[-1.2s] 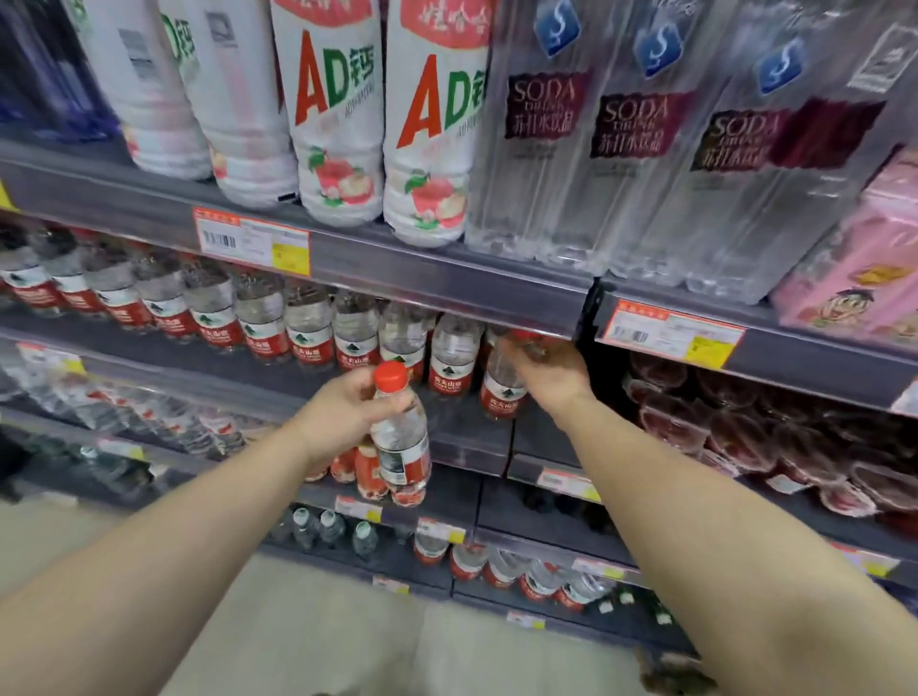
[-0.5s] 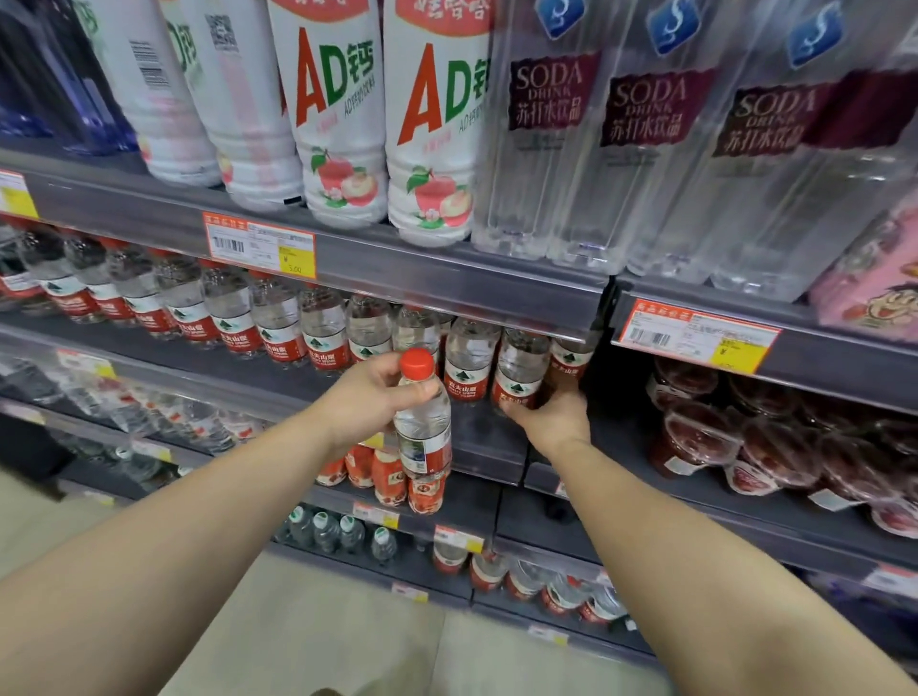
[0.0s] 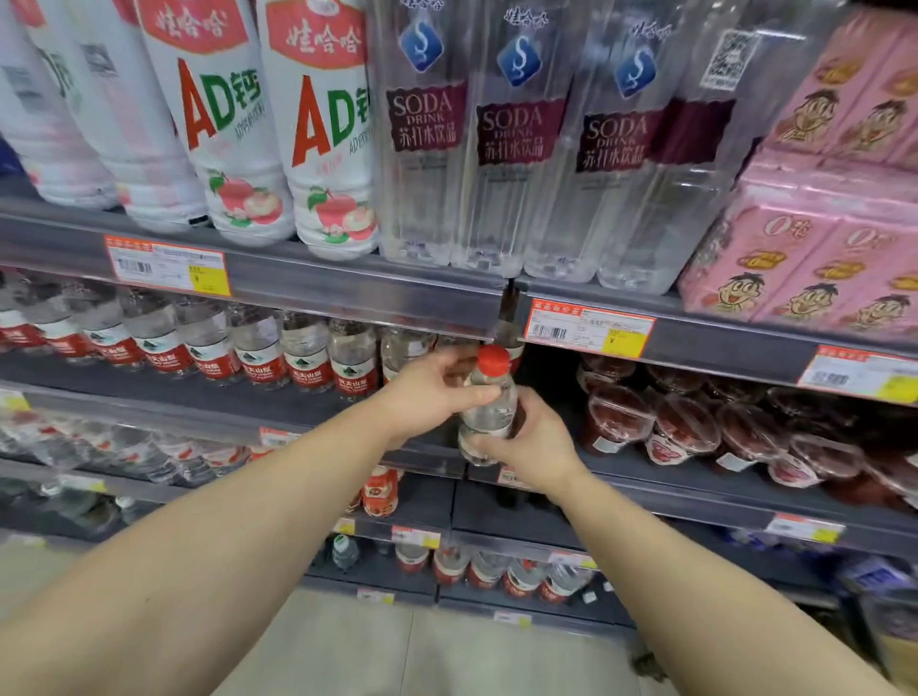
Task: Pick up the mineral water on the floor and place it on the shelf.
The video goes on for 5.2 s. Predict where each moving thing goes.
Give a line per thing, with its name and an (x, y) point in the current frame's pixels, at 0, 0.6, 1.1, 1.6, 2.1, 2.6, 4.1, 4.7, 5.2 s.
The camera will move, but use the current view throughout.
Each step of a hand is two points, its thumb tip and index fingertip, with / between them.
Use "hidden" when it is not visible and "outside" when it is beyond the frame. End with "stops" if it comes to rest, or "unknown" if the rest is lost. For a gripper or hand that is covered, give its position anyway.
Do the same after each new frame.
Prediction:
small red-capped water bottle: (488, 408) (507, 377) (505, 379) (504, 378) (502, 373) stops
left hand: (499, 393)/(492, 361) (418, 421)/(409, 377) (418, 435)/(410, 397) (418, 438)/(412, 401) (419, 437)/(413, 399) (401, 435)/(396, 396) outside outside outside
right hand: (471, 442)/(493, 403) (482, 411)/(516, 372) (476, 422)/(512, 393) (473, 418)/(508, 385) (475, 408)/(506, 384) (476, 412)/(512, 381) outside/(104, 564) outside outside/(18, 273)

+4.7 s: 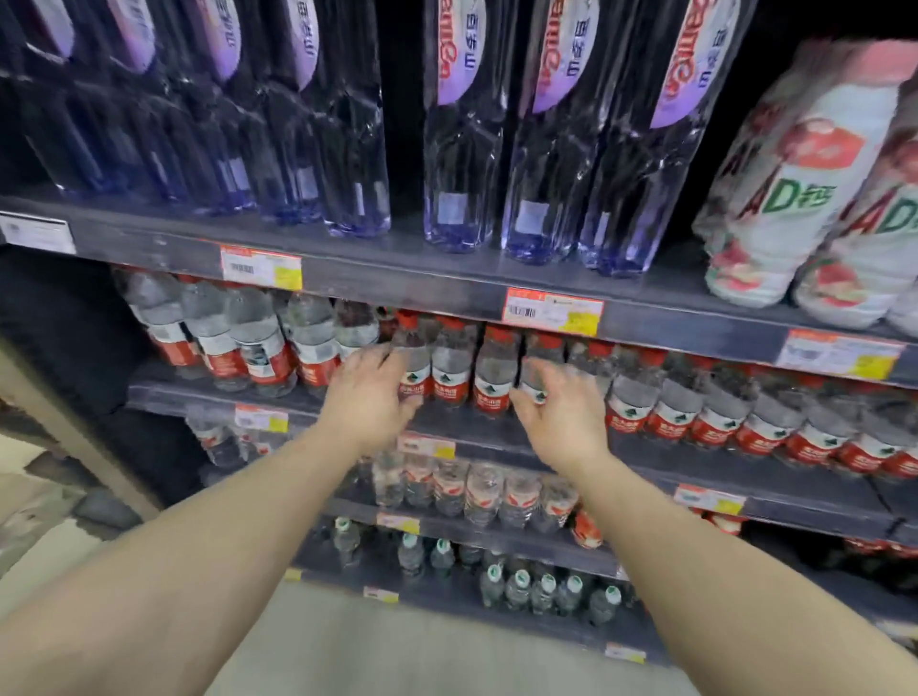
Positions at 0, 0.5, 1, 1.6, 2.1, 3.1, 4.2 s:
left hand: (417, 396)/(402, 354) (422, 352)/(419, 303) (412, 375)/(401, 319) (416, 364)/(403, 311) (435, 387)/(429, 321) (463, 395)/(453, 330) (513, 416)/(496, 357)
right hand: (515, 390)/(529, 363) (440, 343)/(456, 337) (444, 340)/(457, 328) (444, 341)/(460, 316) (486, 340)/(497, 311) (533, 354)/(551, 316) (601, 392)/(624, 357)

